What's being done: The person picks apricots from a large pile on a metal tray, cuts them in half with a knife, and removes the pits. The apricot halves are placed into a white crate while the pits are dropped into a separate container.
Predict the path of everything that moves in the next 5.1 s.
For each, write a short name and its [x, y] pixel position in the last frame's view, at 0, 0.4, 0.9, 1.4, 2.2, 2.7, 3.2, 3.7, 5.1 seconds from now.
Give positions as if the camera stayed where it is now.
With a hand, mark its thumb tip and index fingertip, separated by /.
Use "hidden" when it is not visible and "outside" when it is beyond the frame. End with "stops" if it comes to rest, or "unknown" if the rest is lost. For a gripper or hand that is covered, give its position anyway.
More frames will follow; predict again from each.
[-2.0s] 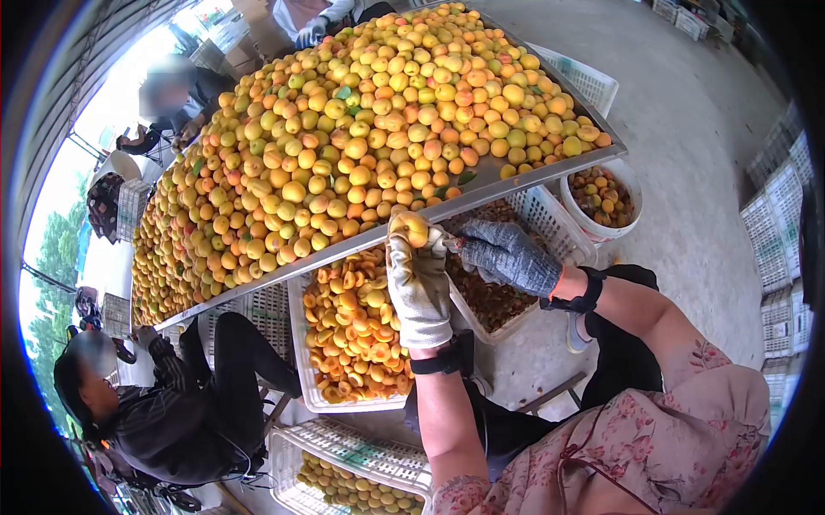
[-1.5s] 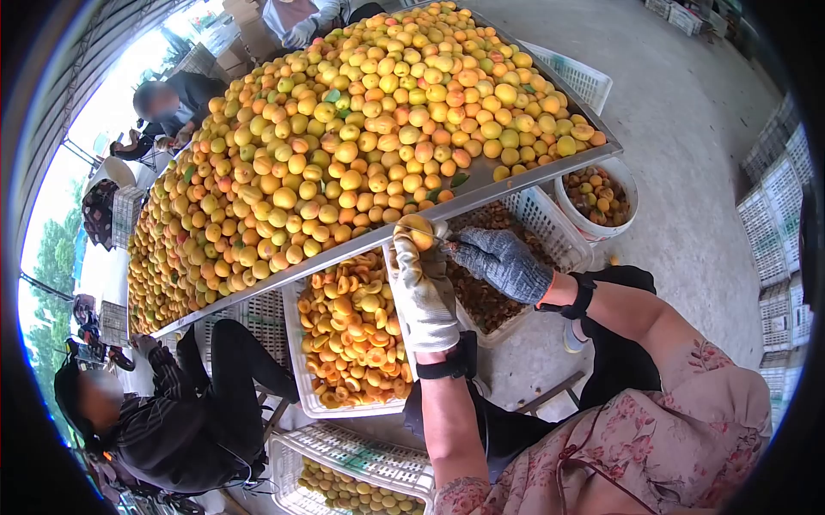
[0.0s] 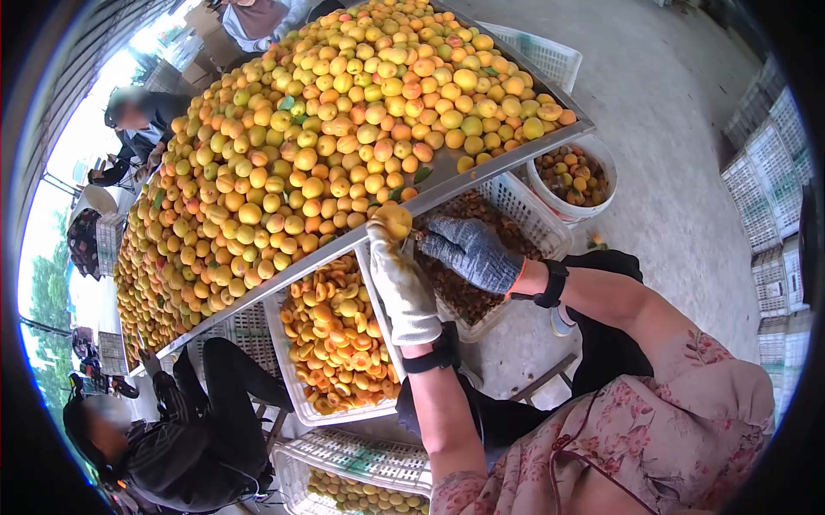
curved knife with red handle: [418, 234] [416, 234] [425, 256] [441, 197] [460, 166] [436, 184] [440, 158] [448, 146] [461, 137]
yellow-orange apricot: [393, 221] [393, 225] [363, 243] [384, 240] [419, 235] [394, 272] [408, 274] [416, 260] [441, 243]
apricot half: hidden hidden hidden hidden [457, 203] [437, 224] [425, 200] [427, 188] [444, 172]
left hand: [367, 234]/[381, 213] [362, 231]/[383, 218] [335, 249]/[367, 229] [429, 225]/[422, 216] [389, 218]/[434, 218] [354, 261]/[395, 248] [366, 264]/[398, 249] [382, 250]/[402, 232] [413, 222]/[424, 220]
right hand: [424, 246]/[422, 233] [422, 244]/[421, 229] [438, 264]/[446, 253] [432, 208]/[426, 210] [458, 179]/[443, 175] [430, 197]/[417, 205] [433, 169]/[417, 165] [441, 150]/[421, 150] [460, 141]/[444, 143]

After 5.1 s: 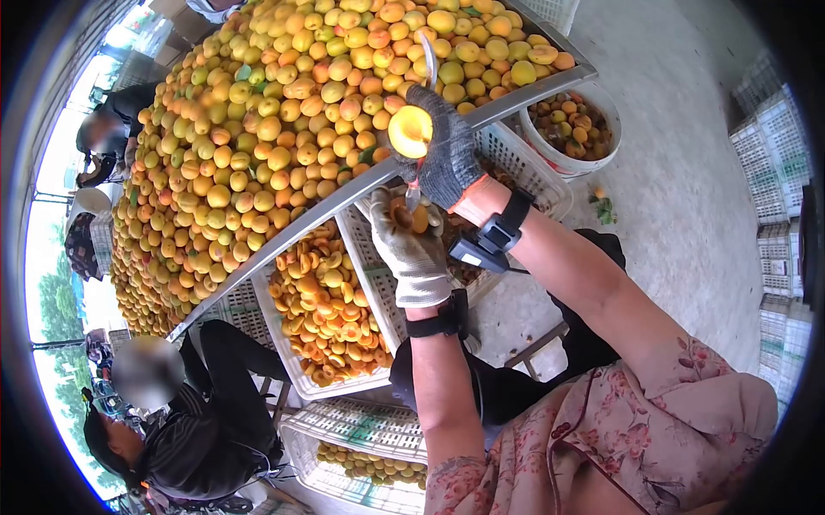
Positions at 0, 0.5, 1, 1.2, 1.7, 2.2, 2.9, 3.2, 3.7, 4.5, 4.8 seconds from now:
curved knife with red handle: [429, 88] [438, 104] [419, 111] [413, 119] [403, 149] [376, 234] [412, 167] [465, 149] [575, 101] [556, 142] [510, 159]
yellow-orange apricot: [412, 215] [402, 222] [391, 223] [395, 214] hidden hidden hidden hidden hidden hidden hidden
apricot half: [411, 131] [421, 139] [405, 156] [402, 162] [407, 198] [407, 284] hidden hidden hidden hidden hidden
left hand: [378, 194]/[391, 189] [356, 206]/[391, 200] [364, 200]/[377, 198] [415, 196]/[394, 190] [382, 214]/[395, 214] [389, 269]/[392, 252] [294, 273]/[296, 272] [390, 222]/[401, 215] [433, 198]/[428, 188] [326, 273]/[329, 264] [281, 224]/[265, 220]
right hand: [428, 93]/[410, 96] [421, 103]/[411, 106] [387, 136]/[393, 128] [402, 122]/[395, 141] [396, 162]/[385, 167] [370, 250]/[390, 238] [403, 188]/[414, 190] [464, 168]/[461, 160] [555, 133]/[558, 141] [563, 173]/[567, 182] [519, 185]/[503, 182]

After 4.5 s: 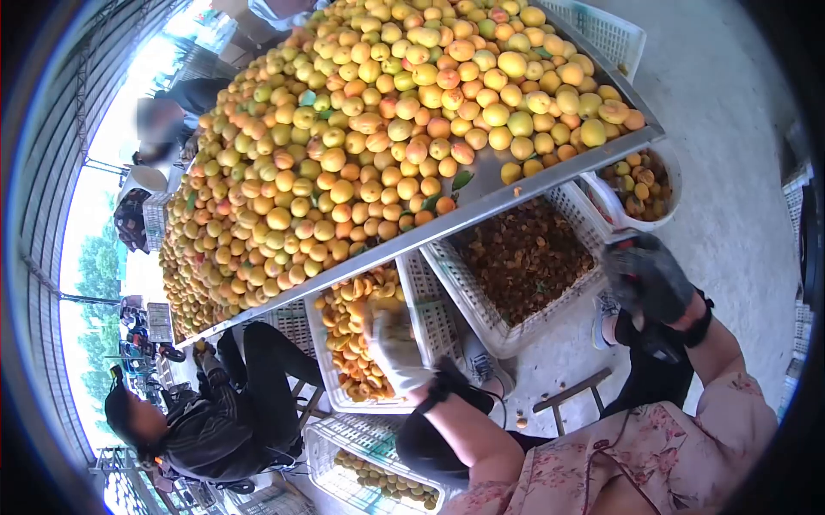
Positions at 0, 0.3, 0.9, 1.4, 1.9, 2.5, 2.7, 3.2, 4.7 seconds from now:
curved knife with red handle: [616, 227] [569, 247] [536, 213] [489, 272] [454, 283] [444, 285] [439, 280] [446, 273] [465, 232]
small orange apricot: hidden hidden [368, 216] [434, 255] [407, 275] [408, 271] [410, 269] [417, 257] [454, 262]
left hand: [378, 314]/[382, 304] [340, 266]/[324, 258] [372, 228]/[367, 219] [431, 280]/[419, 243] [400, 287]/[398, 258] [405, 281]/[404, 258] [408, 278]/[406, 257] [412, 265]/[415, 250] [447, 266]/[444, 250]
right hand: [617, 260]/[620, 269] [573, 275]/[558, 267] [530, 229]/[524, 231] [503, 293]/[486, 261] [468, 301]/[459, 275] [458, 301]/[455, 282] [453, 296]/[451, 279] [452, 283]/[457, 269] [468, 245]/[464, 254]

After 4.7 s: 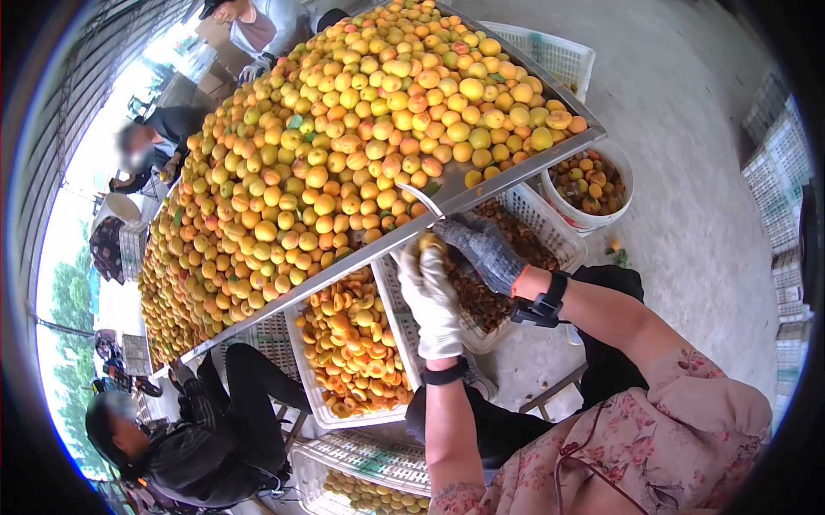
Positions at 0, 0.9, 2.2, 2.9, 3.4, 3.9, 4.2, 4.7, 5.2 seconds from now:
curved knife with red handle: [438, 216] [425, 245] [367, 174] [334, 225] [354, 217] [358, 183] [371, 238] [407, 258] [409, 276]
yellow-orange apricot: hidden hidden hidden hidden hidden [355, 211] [357, 269] stops
left hand: [425, 249]/[421, 238] [422, 260]/[439, 247] [337, 299]/[336, 285] [330, 297]/[331, 285] [354, 304]/[352, 288] [337, 291]/[347, 273] [353, 286]/[352, 261] [358, 287]/[347, 258] [347, 283]/[362, 257]
right hand: [442, 226]/[438, 235] [418, 252]/[431, 242] [366, 188]/[370, 180] [341, 231]/[343, 222] [367, 232]/[358, 216] [355, 210]/[351, 205] [367, 277]/[359, 254] [418, 276]/[410, 255] [419, 295]/[418, 272]

